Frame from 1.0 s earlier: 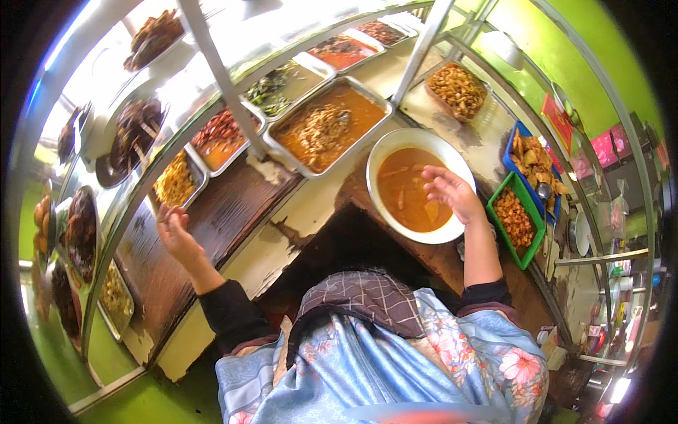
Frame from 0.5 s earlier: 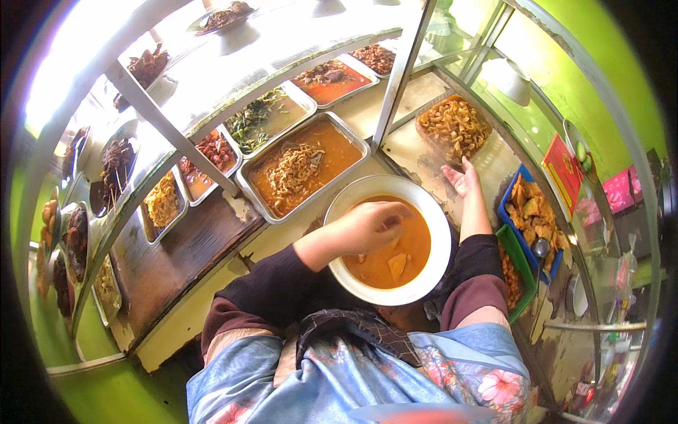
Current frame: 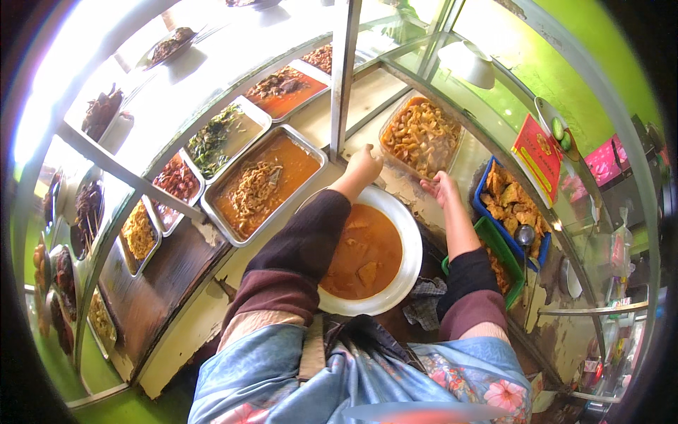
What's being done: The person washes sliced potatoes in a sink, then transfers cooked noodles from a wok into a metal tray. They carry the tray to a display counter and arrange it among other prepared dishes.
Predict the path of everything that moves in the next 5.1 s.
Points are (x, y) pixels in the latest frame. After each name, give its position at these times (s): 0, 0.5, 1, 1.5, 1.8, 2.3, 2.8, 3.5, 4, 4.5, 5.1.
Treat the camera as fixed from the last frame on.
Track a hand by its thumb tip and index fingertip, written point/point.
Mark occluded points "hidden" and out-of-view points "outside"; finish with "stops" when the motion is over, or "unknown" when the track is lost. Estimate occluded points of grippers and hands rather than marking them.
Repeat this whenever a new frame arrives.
clear plastic tray of brown stew: (421, 137) (429, 151) (412, 196) (280, 279) (213, 304) (151, 346) (132, 306) (124, 276) (117, 280) stops
green plastic basket of fried cubes: (496, 267) (496, 267) (496, 267) (496, 267) (496, 267) (496, 267) (496, 267) (496, 267) (488, 267) (495, 266) (343, 249)
left hand: (377, 156)/(370, 146) (395, 164)/(399, 162) (366, 246)/(364, 227) (268, 351)/(256, 326) (233, 375)/(219, 358) (184, 393)/(175, 383) (146, 345)/(146, 344) (128, 313)/(127, 309) (138, 316)/(133, 314) (179, 286)/(175, 278) (221, 304)/(222, 294)
right hand: (435, 175)/(433, 176) (446, 197)/(444, 198) (444, 269)/(440, 251) (348, 343)/(347, 315) (289, 344)/(286, 317) (193, 345)/(186, 333) (160, 316)/(160, 304) (270, 318)/(266, 309) (504, 322)/(503, 323) (508, 311)/(506, 309) (420, 275)/(421, 268)

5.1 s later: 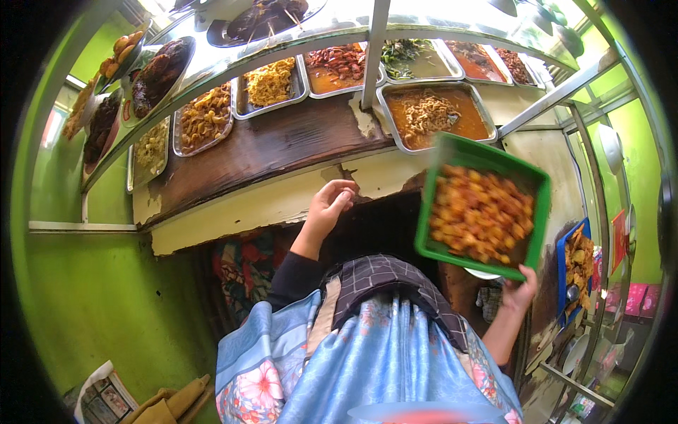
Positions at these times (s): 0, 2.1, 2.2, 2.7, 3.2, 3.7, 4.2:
green plastic basket of fried cubes: (482, 210) (565, 161) stops
blue plastic basket of fritters: (575, 270) (575, 270) (578, 267) (577, 236) stops
left hand: (346, 191)/(351, 184) (353, 195)/(353, 189) (351, 196)/(352, 190) (332, 203)/(334, 198) (327, 205)/(329, 198) (383, 237)/(390, 231) (412, 289)/(419, 284)
right hand: (524, 265)/(524, 261) (558, 289)/(556, 288) (562, 299)/(561, 297) (567, 258)/(566, 255) (548, 259)/(556, 256) (509, 326)/(514, 322) (501, 327)/(508, 321)

